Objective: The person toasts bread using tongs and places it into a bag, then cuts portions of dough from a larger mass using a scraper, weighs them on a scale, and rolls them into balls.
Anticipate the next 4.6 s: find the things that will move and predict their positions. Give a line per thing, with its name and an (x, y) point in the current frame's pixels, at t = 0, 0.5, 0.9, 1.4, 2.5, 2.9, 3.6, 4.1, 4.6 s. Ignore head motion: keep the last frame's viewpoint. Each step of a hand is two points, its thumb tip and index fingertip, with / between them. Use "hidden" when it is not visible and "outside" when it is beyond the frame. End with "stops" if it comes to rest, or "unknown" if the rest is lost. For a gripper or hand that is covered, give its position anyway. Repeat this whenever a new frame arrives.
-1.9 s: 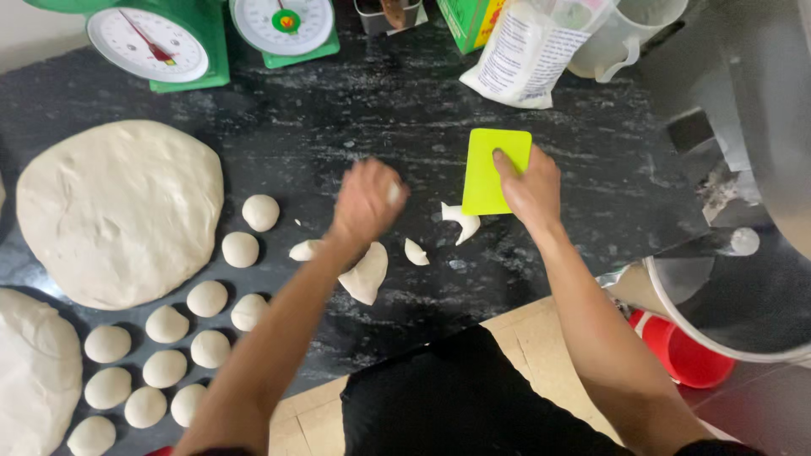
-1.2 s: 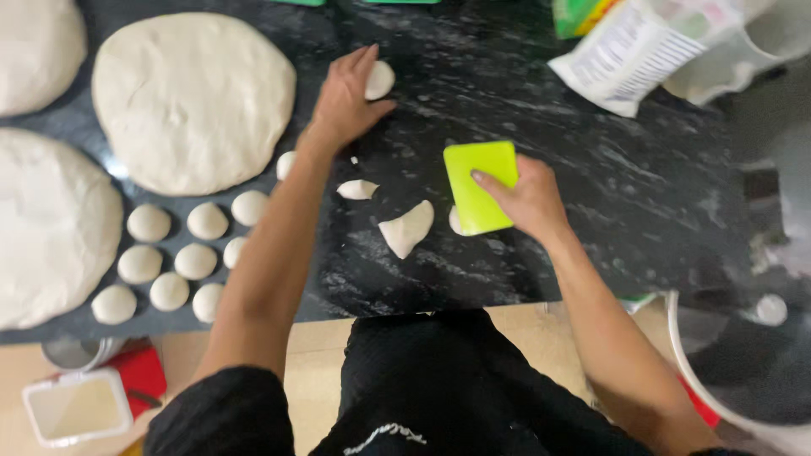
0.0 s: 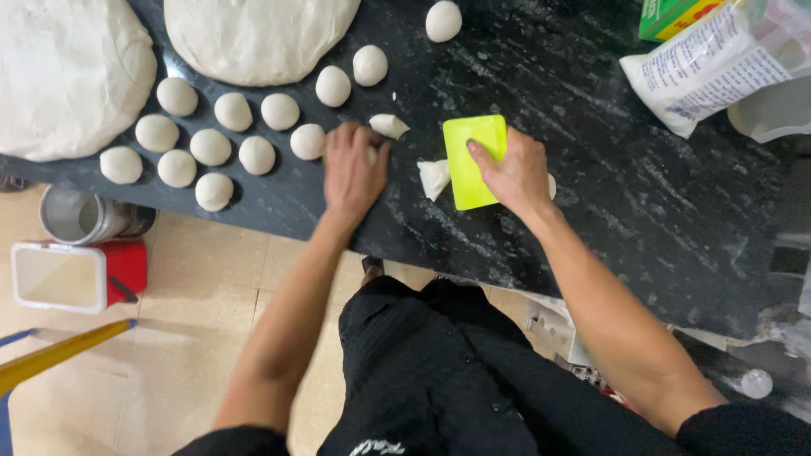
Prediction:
lime green dough scraper: (476, 161) (473, 152) (477, 157) (515, 158) (447, 131) (506, 156) (494, 186) (534, 164) (532, 177)
small dough portion: (369, 155) (348, 165) (328, 175) (298, 189) (307, 211) stops
small dough portion: (433, 177) (433, 177) (433, 177) (433, 177) (377, 133) (454, 158) (470, 177) (443, 221) (415, 192)
left hand: (383, 160)/(371, 154) (431, 178)/(420, 172) (433, 196)/(420, 195) (333, 191)/(305, 154) (386, 130)/(371, 109) (459, 164)/(460, 141) (480, 184)/(479, 166) (457, 219)/(459, 209) (431, 186)/(425, 177)
right hand: (471, 142)/(485, 139) (467, 139)/(476, 133) (472, 139)/(479, 133) (510, 137)/(520, 134) (443, 116)/(446, 112) (506, 137)/(510, 132) (498, 171)/(513, 169) (535, 146)/(547, 143) (537, 157)/(547, 152)

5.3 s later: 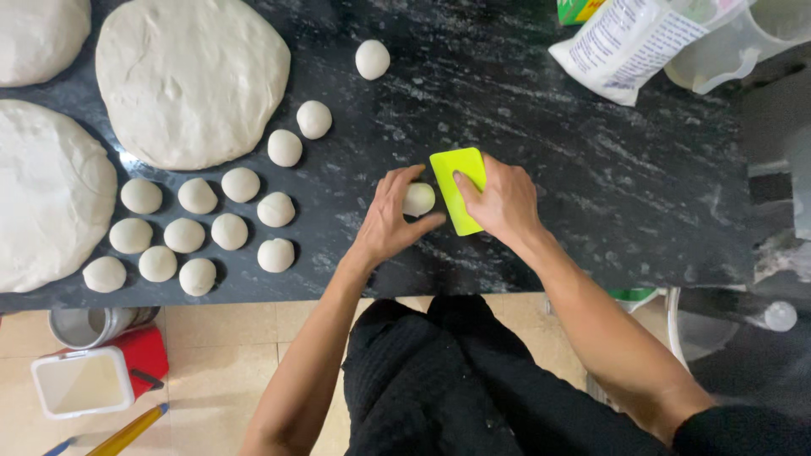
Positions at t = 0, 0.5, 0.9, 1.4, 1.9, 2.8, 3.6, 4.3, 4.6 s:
lime green dough scraper: (461, 190) (426, 191) (469, 171) (469, 171) (518, 166) (598, 53) stops
small dough portion: (418, 199) (413, 194) (387, 193) (354, 193) (488, 118) stops
small dough lump: (490, 191) (490, 191) (490, 191) (490, 191) (490, 191) (533, 142) (602, 174) (667, 113) (691, 91)
left hand: (432, 215)/(421, 173) (420, 204)/(413, 181) (417, 199)/(408, 193) (370, 192)/(345, 163) (409, 187)/(397, 151) (547, 148)/(530, 116) (492, 130)/(495, 118) (457, 102)/(461, 91) (442, 102)/(447, 90)
right hand: (457, 175)/(471, 169) (423, 180)/(436, 173) (464, 154)/(475, 150) (462, 156)/(468, 148) (504, 153)/(514, 143) (519, 194)/(537, 135) (573, 169)/(586, 159) (664, 55)/(676, 64) (672, 73)/(682, 83)

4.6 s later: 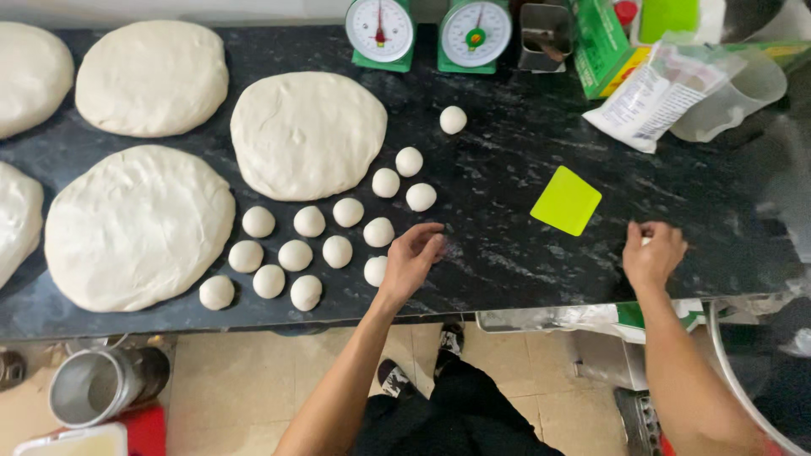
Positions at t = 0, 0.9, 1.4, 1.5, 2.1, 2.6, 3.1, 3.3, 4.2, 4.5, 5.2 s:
lime green dough scraper: (566, 200) (545, 237) (574, 195) (494, 198) (202, 300) (187, 292) (48, 290) (38, 283) outside outside outside
small dough lump: (646, 239) (520, 242) stops
bunch of dough trimmings: hidden hidden hidden hidden hidden (213, 307) (63, 314) (60, 299) outside (4, 151) (49, 154)
left hand: (439, 237)/(443, 228) (364, 252)/(366, 242) (304, 261)/(312, 253) (254, 285)/(261, 274) (218, 305)/(196, 293) (219, 308)/(217, 301) (61, 311)/(57, 308) (58, 299)/(57, 295) outside (8, 152)/(6, 146) (55, 157)/(53, 146)
right hand: (629, 222)/(639, 231) (527, 220)/(573, 196) (561, 196)/(569, 179) (480, 199)/(483, 184) (199, 298)/(212, 287) (189, 288)/(202, 276) (61, 284)/(73, 273) (58, 274)/(69, 264) (12, 156)/(27, 151) (30, 125)/(45, 119) (37, 124)/(55, 118)

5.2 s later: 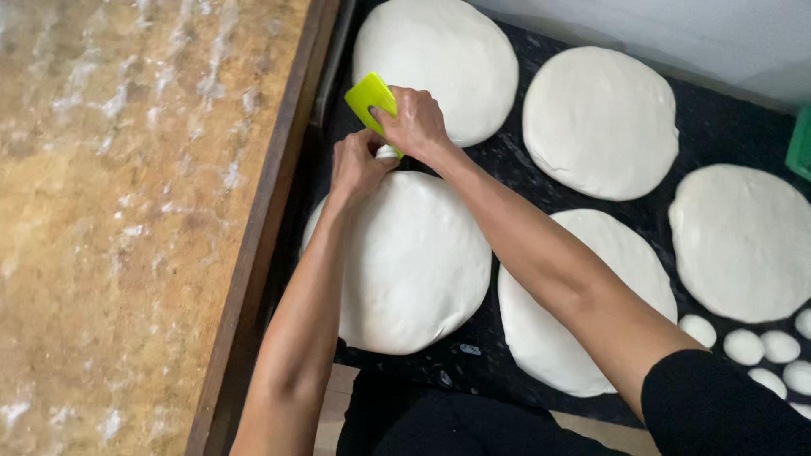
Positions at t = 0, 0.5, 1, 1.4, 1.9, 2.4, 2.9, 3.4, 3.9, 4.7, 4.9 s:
lime green dough scraper: (375, 109) (775, 194) outside outside outside outside outside outside stops
bunch of dough trimmings: (387, 153) (550, 175) (574, 186) (739, 246) (767, 278) outside outside outside outside hidden hidden
left hand: (395, 159)/(384, 139) (555, 182)/(551, 160) (577, 194)/(576, 170) (739, 263)/(746, 239) (755, 279)/(770, 267) outside outside outside outside outside outside
right hand: (381, 107)/(397, 101) (598, 150)/(611, 147) (587, 151)/(604, 145) outside (807, 276)/outside outside outside outside outside outside outside

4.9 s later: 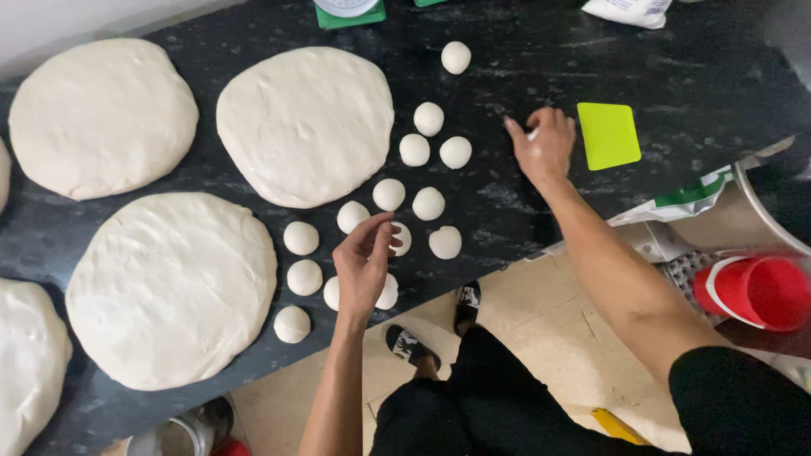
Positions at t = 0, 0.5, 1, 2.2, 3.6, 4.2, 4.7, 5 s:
lime green dough scraper: (608, 136) (608, 136) (551, 125) (626, 70) (576, 150) (584, 145) stops
small dough lump: (533, 132) (487, 143) (476, 159) outside (493, 187) (476, 176) (463, 167) (455, 162)
left hand: (389, 226)/(393, 214) (395, 215)/(399, 206) (481, 173)/(459, 151) outside (481, 199)/(483, 183) (453, 166)/(444, 164) (478, 166)/(466, 170) (457, 166)/(449, 161)
right hand: (505, 125)/(525, 128) (467, 135)/(476, 137) (515, 156)/(568, 127) (533, 151)/(554, 134) (506, 187)/(515, 183) (541, 170)/(542, 169) (554, 168)/(553, 165) (554, 170)/(554, 165)

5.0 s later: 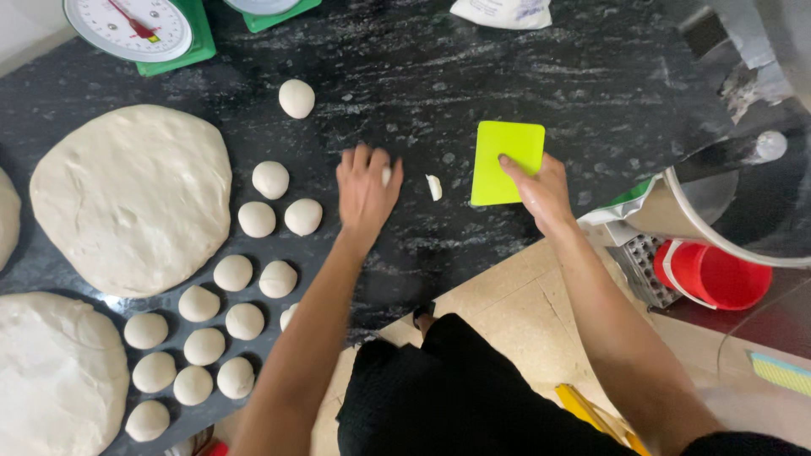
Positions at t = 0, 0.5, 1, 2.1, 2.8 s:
lime green dough scraper: (507, 162) (508, 158) (493, 153) (415, 137) hidden
small dough lump: (384, 176) (398, 158) (394, 202) (299, 132) hidden
tiny dough sliver: (435, 187) (435, 187) (435, 187) (109, 235) hidden
left hand: (399, 168)/(389, 165) (411, 145)/(402, 149) (408, 190)/(397, 184) (189, 196)/(191, 212) (152, 167)/(142, 175)
right hand: (503, 160)/(505, 153) (501, 159)/(504, 153) (494, 146)/(495, 139) (171, 206)/(162, 191) (169, 153)/(171, 143)

